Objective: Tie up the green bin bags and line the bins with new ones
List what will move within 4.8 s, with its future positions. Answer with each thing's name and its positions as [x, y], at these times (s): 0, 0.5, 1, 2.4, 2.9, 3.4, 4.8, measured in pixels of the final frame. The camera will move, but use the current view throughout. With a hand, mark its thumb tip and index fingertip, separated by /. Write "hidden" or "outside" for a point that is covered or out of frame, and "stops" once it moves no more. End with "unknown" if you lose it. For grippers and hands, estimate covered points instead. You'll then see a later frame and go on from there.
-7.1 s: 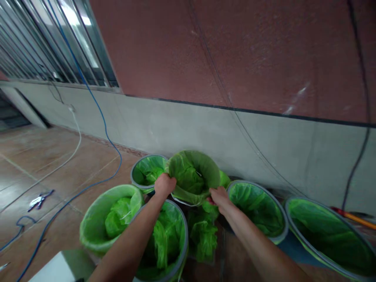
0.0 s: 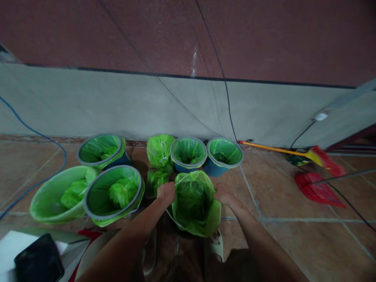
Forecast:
left hand: [173, 190]/[172, 189] [165, 180]/[164, 182] [157, 185]/[160, 181] [184, 229]/[185, 231] [184, 217]/[188, 211] [166, 191]/[167, 189] [177, 185]/[171, 188]
right hand: [213, 197]/[211, 196] [214, 196]/[210, 190] [226, 195]/[228, 194] [207, 170]/[204, 168] [198, 175]/[195, 172] [210, 175]/[209, 172] [223, 203]/[221, 205]

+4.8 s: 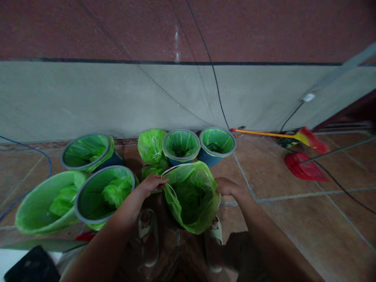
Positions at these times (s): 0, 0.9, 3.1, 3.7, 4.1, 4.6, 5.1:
green drawstring bin bag: [192, 196] [190, 194] [183, 199] [182, 201] [183, 203] [181, 199] [186, 201]
left hand: [171, 180]/[165, 184] [162, 178]/[162, 183] [187, 177]/[188, 185] [183, 173]/[186, 179] [191, 192]/[195, 197] [184, 177]/[186, 183] [186, 184]/[191, 187]
right hand: [218, 193]/[217, 194] [221, 201]/[218, 201] [207, 156]/[206, 160] [190, 182]/[194, 191] [192, 176]/[193, 185] [189, 188]/[191, 194] [187, 188]/[186, 184]

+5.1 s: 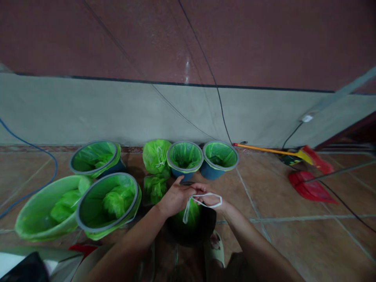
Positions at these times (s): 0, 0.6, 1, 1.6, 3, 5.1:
green drawstring bin bag: [190, 213] [190, 210] [187, 208] [190, 212] [190, 211] [139, 160]
left hand: [190, 195]/[195, 199] [188, 189]/[191, 191] [187, 185]/[186, 192] [198, 194]/[196, 200] [192, 190]/[192, 190] [113, 159]/[116, 157]
right hand: [191, 199]/[190, 195] [200, 186]/[200, 191] [202, 186]/[203, 193] [203, 174]/[192, 184] [192, 190]/[194, 196] [153, 138]/[156, 138]

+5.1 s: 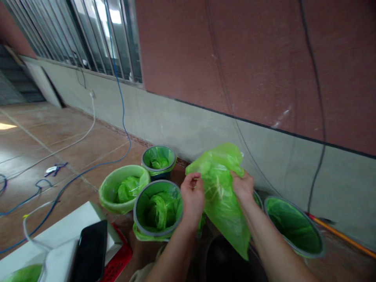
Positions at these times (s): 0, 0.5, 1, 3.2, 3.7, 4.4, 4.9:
green drawstring bin bag: [222, 192] [182, 169] stops
empty green bin bag: hidden hidden hidden [193, 174] [237, 199] outside outside
left hand: [199, 179]/[199, 176] [217, 185]/[219, 186] [200, 169]/[200, 171] [189, 168]/[193, 166] unknown

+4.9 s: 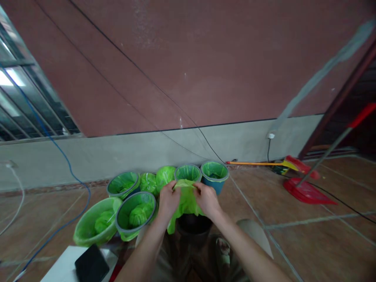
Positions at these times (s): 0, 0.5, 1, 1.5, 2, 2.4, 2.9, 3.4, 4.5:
empty green bin bag: [186, 200] [202, 181] [211, 185] [206, 176] [205, 180] [209, 182] [199, 196] [187, 221] [172, 241]
left hand: [178, 188]/[182, 189] [162, 194]/[165, 187] [175, 187]/[174, 180] [165, 191]/[167, 181] [165, 172]/[163, 167] [166, 184]/[168, 179] [155, 180]/[154, 179] [156, 206]/[156, 206] [143, 244]/[143, 240]
right hand: [196, 190]/[191, 187] [248, 179]/[246, 175] [256, 191]/[248, 182] [251, 186]/[249, 191] [256, 187]/[249, 177] [262, 199]/[259, 199] [229, 231]/[230, 238] [174, 267]/[179, 271] outside

